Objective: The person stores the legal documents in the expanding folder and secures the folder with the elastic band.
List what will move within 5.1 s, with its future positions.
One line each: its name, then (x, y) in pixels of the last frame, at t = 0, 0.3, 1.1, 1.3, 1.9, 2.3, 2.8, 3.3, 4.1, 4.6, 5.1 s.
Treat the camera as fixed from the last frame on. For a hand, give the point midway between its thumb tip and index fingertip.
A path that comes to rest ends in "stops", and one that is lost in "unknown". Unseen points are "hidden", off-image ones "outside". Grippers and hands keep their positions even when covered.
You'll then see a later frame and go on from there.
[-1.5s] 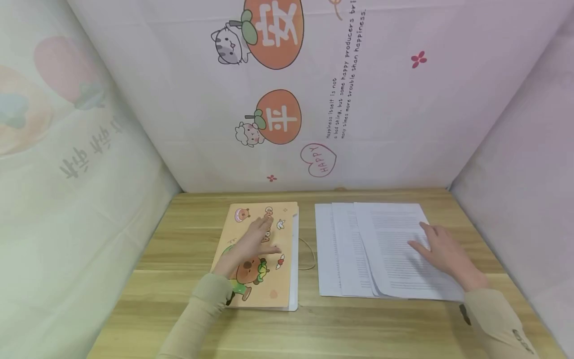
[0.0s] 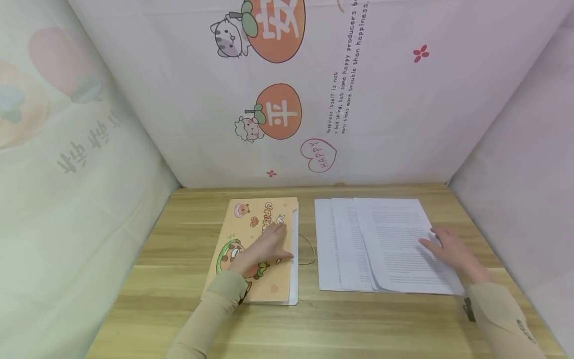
left hand: (295, 240) (295, 241) (297, 244) (298, 243) (298, 244) (298, 243) (297, 241) (297, 238) (298, 241) (297, 237) (289, 229)
right hand: (432, 235) (433, 236) (437, 243) (439, 243) (439, 248) stops

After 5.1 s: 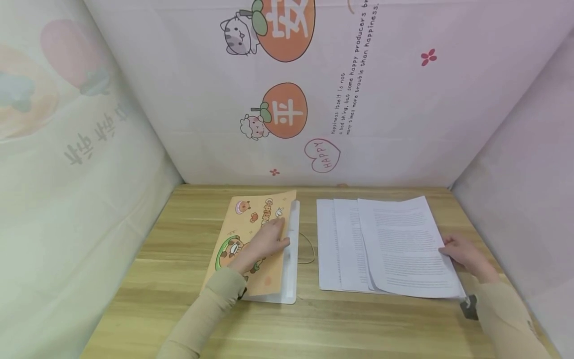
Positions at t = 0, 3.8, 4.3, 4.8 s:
set of white printed documents: (407, 244) hidden (365, 226) (356, 224)
left hand: (291, 228) (277, 218) stops

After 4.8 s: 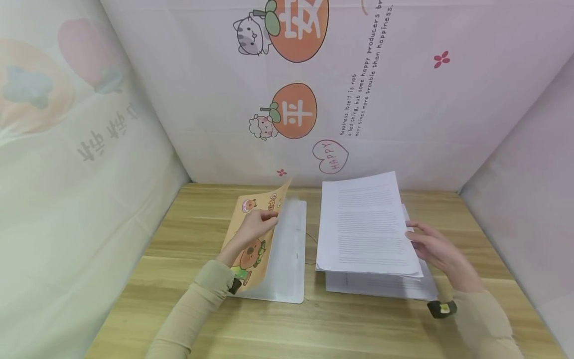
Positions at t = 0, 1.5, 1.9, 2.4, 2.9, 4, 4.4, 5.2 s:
set of white printed documents: (364, 225) (337, 226) (329, 230) (320, 234) (315, 234) (305, 232) (301, 232) (293, 236)
right hand: (410, 231) (380, 227) (371, 230) (361, 231) (356, 229) (346, 227) (340, 228) (330, 230)

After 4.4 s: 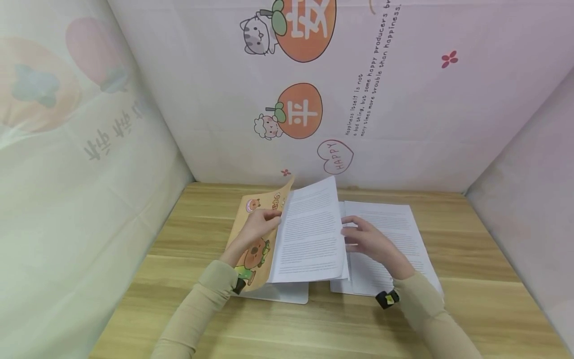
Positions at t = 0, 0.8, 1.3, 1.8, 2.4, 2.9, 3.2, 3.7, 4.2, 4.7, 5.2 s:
set of white printed documents: (306, 232) (298, 236) (297, 238) (296, 237) (294, 236) stops
right hand: (345, 228) (335, 230) (335, 229) (332, 228) (326, 226) (321, 225) (318, 224) (312, 224) stops

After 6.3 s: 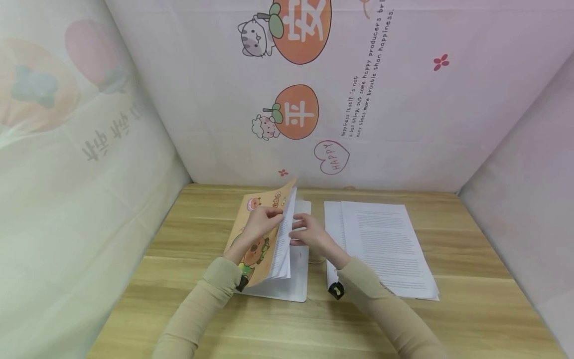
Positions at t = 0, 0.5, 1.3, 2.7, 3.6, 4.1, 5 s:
right hand: (297, 225) (293, 226) (311, 226) (373, 232) (407, 239) (417, 242) (423, 248)

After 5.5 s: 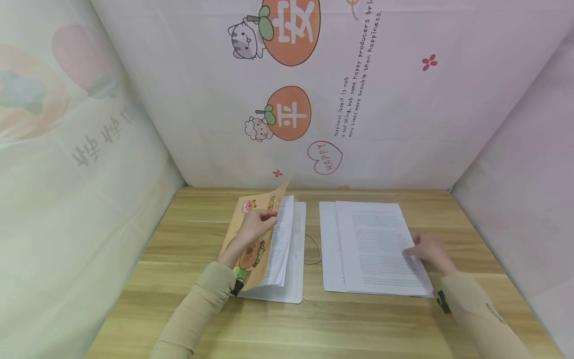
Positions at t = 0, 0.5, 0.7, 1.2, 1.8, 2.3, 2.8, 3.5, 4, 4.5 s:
right hand: (416, 249) (415, 250) (415, 252) (416, 254) (417, 250) (417, 250) (424, 246) (425, 243) stops

